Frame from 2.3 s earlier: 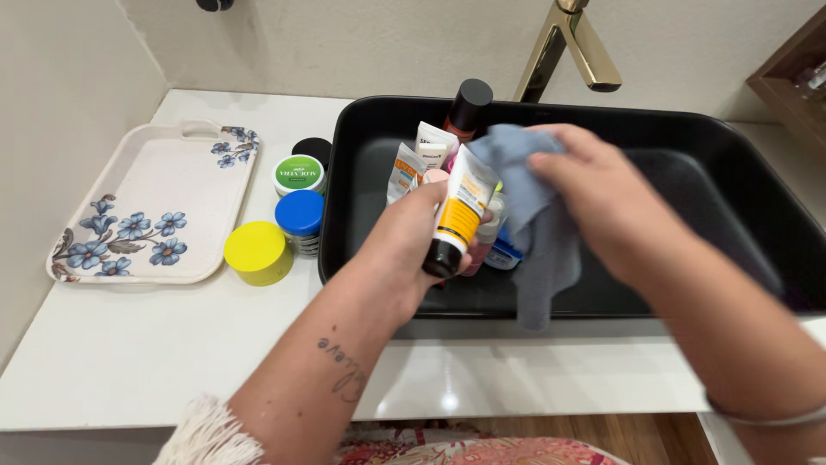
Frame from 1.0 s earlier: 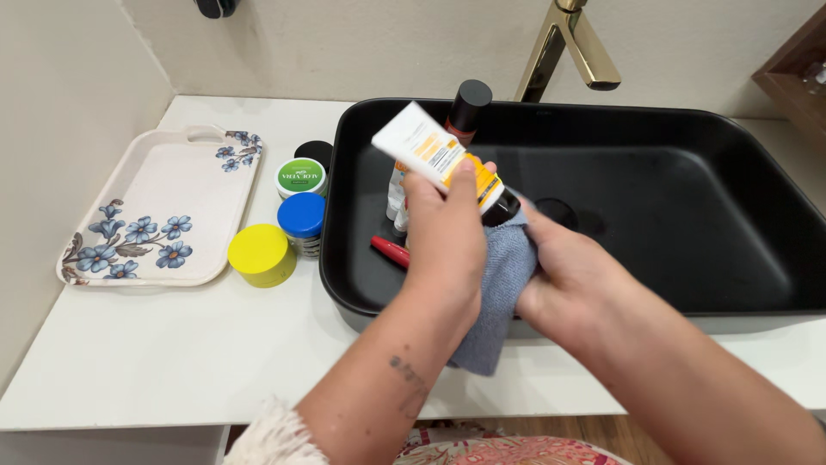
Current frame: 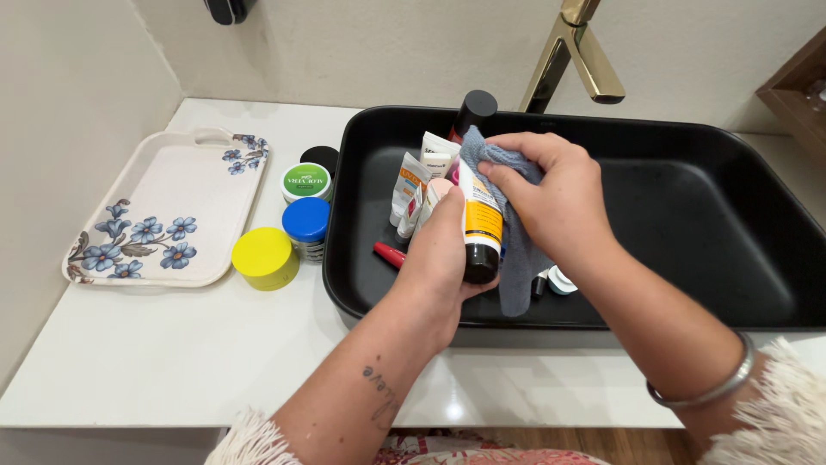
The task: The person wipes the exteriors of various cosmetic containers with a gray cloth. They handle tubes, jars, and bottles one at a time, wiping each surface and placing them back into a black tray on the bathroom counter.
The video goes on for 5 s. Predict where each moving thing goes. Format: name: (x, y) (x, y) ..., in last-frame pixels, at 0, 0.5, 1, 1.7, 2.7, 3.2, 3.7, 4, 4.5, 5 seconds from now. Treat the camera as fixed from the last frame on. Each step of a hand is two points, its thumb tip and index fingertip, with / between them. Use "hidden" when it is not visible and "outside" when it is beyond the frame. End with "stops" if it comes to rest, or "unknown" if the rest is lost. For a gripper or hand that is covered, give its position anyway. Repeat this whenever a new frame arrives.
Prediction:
gray-blue cloth: (516, 232) (516, 263) (530, 244) (538, 268) (573, 230) (497, 288) (514, 278) (541, 264) (551, 246) (555, 246)
white and yellow tube with black cap: (480, 217) (449, 204) (489, 233) (483, 239) (444, 252) (447, 248) (452, 186) (478, 198) (504, 225) (517, 240)
left hand: (451, 194)/(484, 201) (460, 170)/(474, 182) (455, 157)/(504, 195) (448, 180)/(492, 213) (477, 209)/(476, 220) (423, 176)/(462, 191) (405, 161)/(458, 154) (434, 165)/(484, 173) (478, 174)/(501, 180) (473, 163)/(517, 189)
right hand: (484, 170)/(489, 146) (496, 215)/(485, 197) (501, 180)/(508, 154) (512, 199)/(522, 180) (588, 141)/(562, 153) (463, 271)/(448, 244) (518, 233)/(529, 208) (553, 214)/(551, 196) (530, 177)/(521, 168) (517, 193)/(518, 176)

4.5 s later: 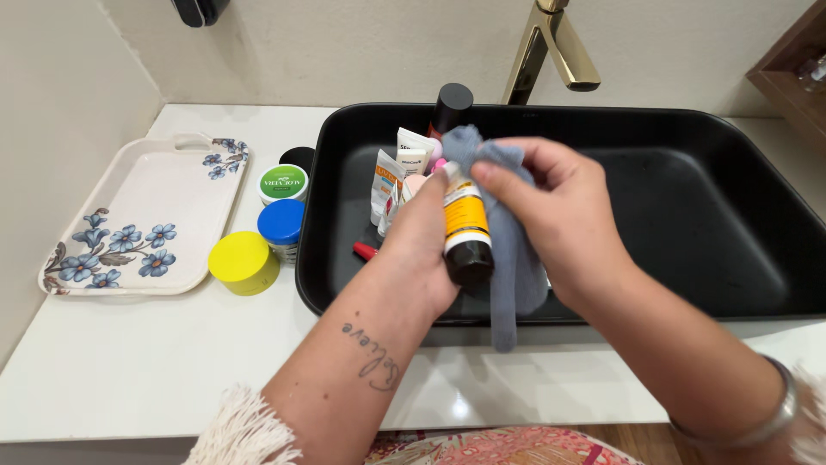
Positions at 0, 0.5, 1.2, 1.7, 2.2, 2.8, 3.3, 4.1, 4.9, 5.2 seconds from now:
gray-blue cloth: (510, 239) (517, 239) (533, 249) (481, 240) (385, 219) (410, 281) (422, 310) (638, 317) (678, 321) (598, 279)
white and yellow tube with black cap: (465, 220) (475, 235) (471, 230) (422, 196) (327, 230) (201, 129) (254, 160) (262, 158) stops
slim cream tube with black cap: (505, 264) (505, 264) (505, 264) hidden hidden hidden hidden hidden (617, 234) (605, 215)
left hand: (441, 169)/(467, 174) (433, 157)/(481, 182) (442, 168)/(485, 176) (404, 164)/(432, 166) (305, 162)/(347, 162) (211, 116)/(204, 103) (256, 151)/(256, 145) (544, 238)/(551, 217) (575, 249)/(570, 247) (579, 251)/(583, 268)
right hand: (483, 169)/(477, 160) (475, 186)/(478, 169) (479, 194)/(477, 185) (452, 237)/(450, 209) (335, 180)/(339, 159) (387, 235)/(392, 222) (408, 276)/(412, 262) (690, 259)/(647, 265) (726, 302)/(677, 291) (610, 239)/(577, 246)

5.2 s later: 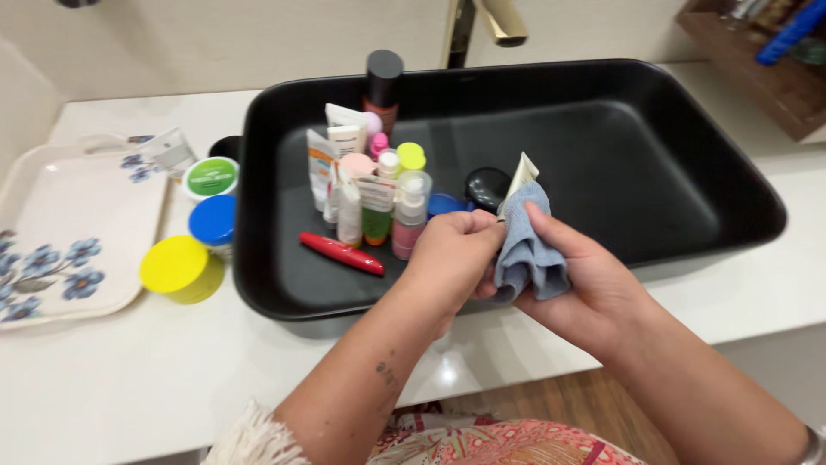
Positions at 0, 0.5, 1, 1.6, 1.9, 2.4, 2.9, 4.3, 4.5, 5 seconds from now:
gray-blue cloth: (529, 248) (504, 214) (547, 158) (490, 204) (529, 165) (498, 157) (467, 205) (346, 263) (275, 252) (280, 274)
slim cream tube with black cap: (519, 185) (482, 242) (482, 217) (463, 232) (474, 212) (457, 225) (433, 237) (236, 183) (178, 202) (140, 185)
left hand: (507, 222)/(514, 239) (479, 243)/(486, 259) (481, 244)/(497, 256) (466, 240)/(468, 256) (477, 252)/(475, 263) (460, 226)/(475, 236) (410, 202)/(446, 235) (293, 200)/(325, 187) (235, 215)/(269, 213) (159, 203)/(157, 201)
right hand: (536, 207)/(507, 217) (505, 184)/(479, 190) (557, 130)/(545, 135) (501, 224)/(491, 205) (516, 166)/(538, 121) (506, 169)/(497, 116) (463, 206)/(448, 174) (334, 230)/(326, 221) (251, 265)/(257, 221) (276, 276)/(298, 266)

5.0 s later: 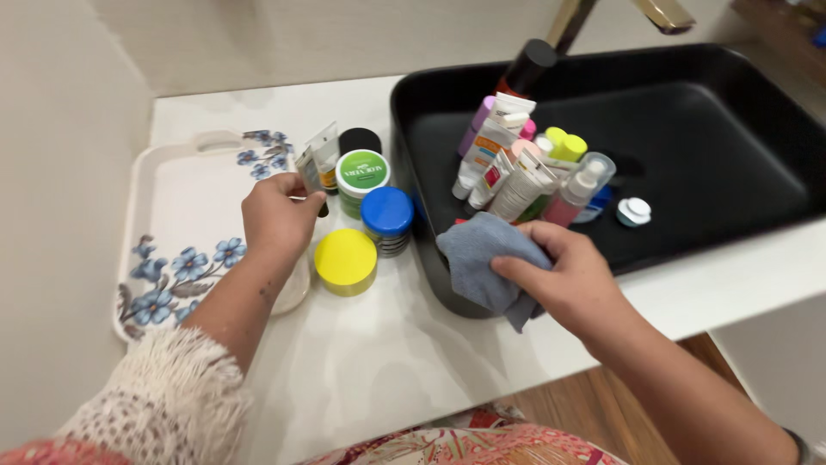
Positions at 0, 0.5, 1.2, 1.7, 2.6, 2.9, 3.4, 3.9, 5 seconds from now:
gray-blue cloth: (490, 262) (532, 252) (679, 277) (821, 294) (673, 249) (619, 260) (658, 236) (621, 279) (645, 221)
slim cream tube with black cap: (311, 178) (322, 183) (333, 192) stops
small teal jar with white lid: (632, 212) (632, 212) (632, 212) (636, 214) (630, 219) (588, 199) (612, 199) (633, 205) (640, 170)
left hand: (320, 197)/(313, 194) (330, 208)/(324, 201) (604, 182)/(620, 153) (626, 217)/(630, 201) (630, 203)/(633, 204) (611, 211)/(587, 190) (619, 174)/(625, 185) (653, 222)/(631, 187) (672, 177)/(632, 157)
right hand: (499, 264)/(500, 254) (549, 229)/(545, 216) (740, 221)/(713, 229) outside/(797, 253) (684, 217)/(671, 174) (647, 179)/(603, 164) (687, 202)/(668, 159) (640, 179)/(592, 205) (665, 144)/(635, 159)

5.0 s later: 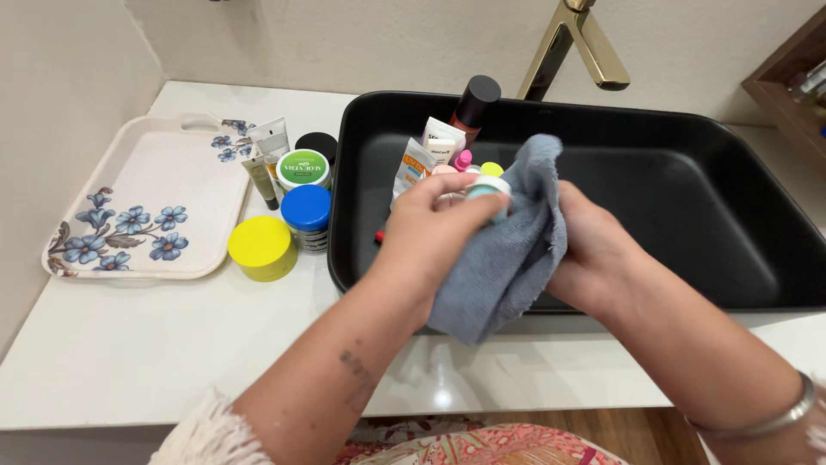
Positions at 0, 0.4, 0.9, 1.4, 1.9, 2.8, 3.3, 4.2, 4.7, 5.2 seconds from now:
gray-blue cloth: (510, 252) (504, 242) (503, 231) (427, 298) (330, 234) (297, 197) (298, 205) (290, 205) (457, 291) (557, 315)
slim cream tube with black cap: (261, 181) (261, 181) (261, 181) (261, 181) (261, 181) (261, 181) (277, 171) (282, 188) stops
small teal jar with white lid: (488, 195) (506, 189) (514, 172) (424, 197) (320, 187) (200, 147) (250, 181) (273, 206) (276, 214) (276, 214)
pink pump bottle with clear cap: (490, 209) (490, 209) (490, 209) (490, 209) (490, 209) (490, 209) (490, 209) (490, 209) (490, 209) (517, 214)
left hand: (502, 203)/(487, 182) (502, 170)/(514, 194) (505, 172)/(508, 181) (437, 207)/(424, 177) (305, 165)/(317, 179) (196, 147)/(188, 130) (248, 182)/(242, 159) (269, 208)/(266, 180) (448, 180)/(436, 137) (521, 243)/(504, 200)
right hand: (535, 178)/(507, 189) (532, 205)/(539, 174) (540, 176)/(529, 170) (454, 167)/(415, 194) (324, 179)/(338, 157) (298, 153)/(306, 144) (265, 159)/(268, 152) (268, 163)/(279, 147) (475, 256)/(477, 243) (557, 330)/(555, 269)

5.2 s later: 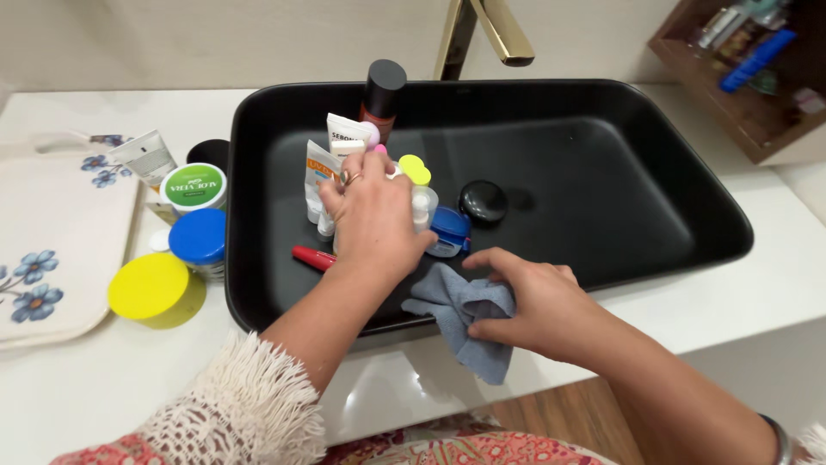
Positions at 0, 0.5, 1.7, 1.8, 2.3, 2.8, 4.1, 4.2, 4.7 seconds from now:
gray-blue cloth: (467, 316) (535, 226) (447, 197) (420, 202) (447, 191) (459, 233) (439, 298) (439, 293) (453, 182)
pink pump bottle with clear cap: (421, 211) (436, 207) (438, 253) (418, 251) (442, 254) (436, 262) (414, 252) (415, 249) (463, 255)
left hand: (428, 242)/(404, 198) (456, 205)/(418, 177) (409, 188)/(449, 202) (388, 183)/(429, 193) (409, 190)/(444, 201) (401, 196)/(446, 196) (319, 181)/(421, 210) (319, 182)/(437, 204) (489, 205)/(457, 260)
right hand: (467, 334)/(463, 266) (543, 220)/(520, 211) (441, 181)/(433, 170) (433, 242)/(411, 196) (447, 196)/(422, 164) (451, 221)/(431, 191) (437, 321)/(414, 285) (436, 313)/(412, 283) (446, 193)/(460, 192)

